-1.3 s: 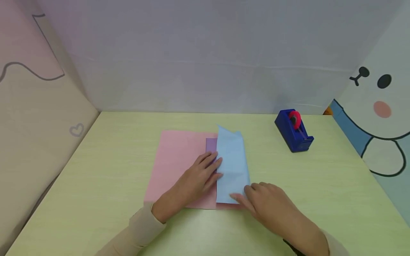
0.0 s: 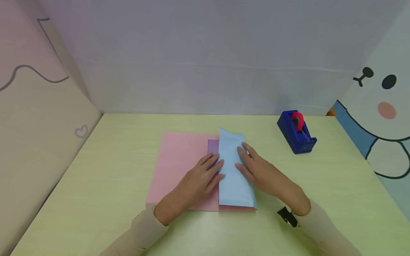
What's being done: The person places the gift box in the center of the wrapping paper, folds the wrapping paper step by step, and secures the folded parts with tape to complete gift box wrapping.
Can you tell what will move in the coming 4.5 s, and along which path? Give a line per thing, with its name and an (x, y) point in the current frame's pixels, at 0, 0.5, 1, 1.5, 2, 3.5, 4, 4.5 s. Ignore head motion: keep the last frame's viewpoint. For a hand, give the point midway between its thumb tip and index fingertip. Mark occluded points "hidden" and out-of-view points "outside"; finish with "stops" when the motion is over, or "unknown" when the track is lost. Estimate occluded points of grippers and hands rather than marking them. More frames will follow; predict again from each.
left hand: (222, 169) (222, 168) (219, 153) (218, 142) (226, 130) (238, 130) (242, 136) (234, 129)

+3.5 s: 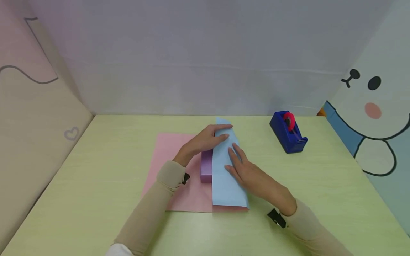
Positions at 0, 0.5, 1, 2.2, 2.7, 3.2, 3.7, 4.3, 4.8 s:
left hand: (231, 131) (235, 137) (228, 129) (212, 133) (209, 137) (203, 143) (195, 147) (185, 152) (177, 156)

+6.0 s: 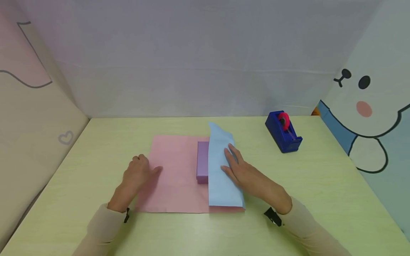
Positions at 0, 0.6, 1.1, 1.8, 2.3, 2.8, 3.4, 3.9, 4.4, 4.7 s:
pink and blue wrapping paper: (196, 172) (196, 171) (195, 171) (196, 169) (196, 168) (197, 167) (203, 166) (207, 166) (213, 166) (217, 166)
left hand: (150, 168) (147, 163) (148, 160) (151, 152) (154, 150) (160, 146) (172, 143) (182, 142) (192, 141) (198, 142)

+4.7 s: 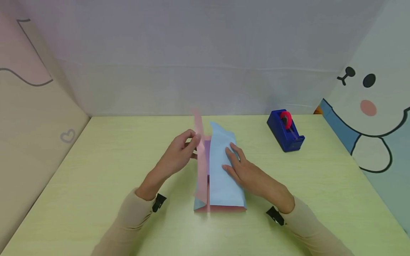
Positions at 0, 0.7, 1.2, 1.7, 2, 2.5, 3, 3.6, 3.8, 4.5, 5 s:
left hand: (199, 142) (211, 147) (215, 151) (207, 149) (202, 147) (207, 151) (209, 152) unknown

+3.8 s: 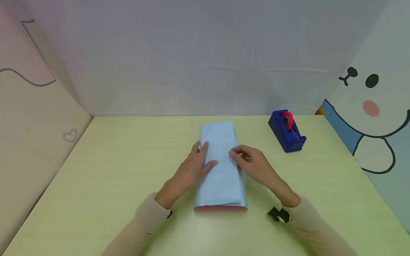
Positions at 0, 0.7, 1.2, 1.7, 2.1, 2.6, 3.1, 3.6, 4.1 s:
left hand: (210, 152) (208, 156) (208, 166) (210, 168) stops
right hand: (230, 155) (232, 157) (232, 157) (234, 157) (236, 155) (243, 148) (250, 148) (258, 146) (269, 143)

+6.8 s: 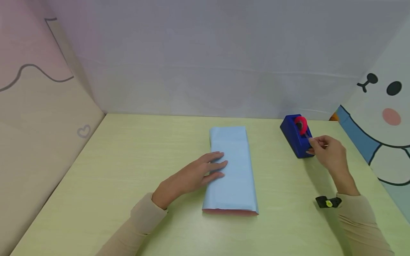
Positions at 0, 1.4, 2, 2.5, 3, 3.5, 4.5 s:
strip of clear tape: (308, 137) (313, 142) (315, 146) (315, 147) (314, 148) (310, 150) (301, 151)
right hand: (311, 141) (314, 147) (315, 147) (315, 147) (314, 147) (310, 147) (301, 150)

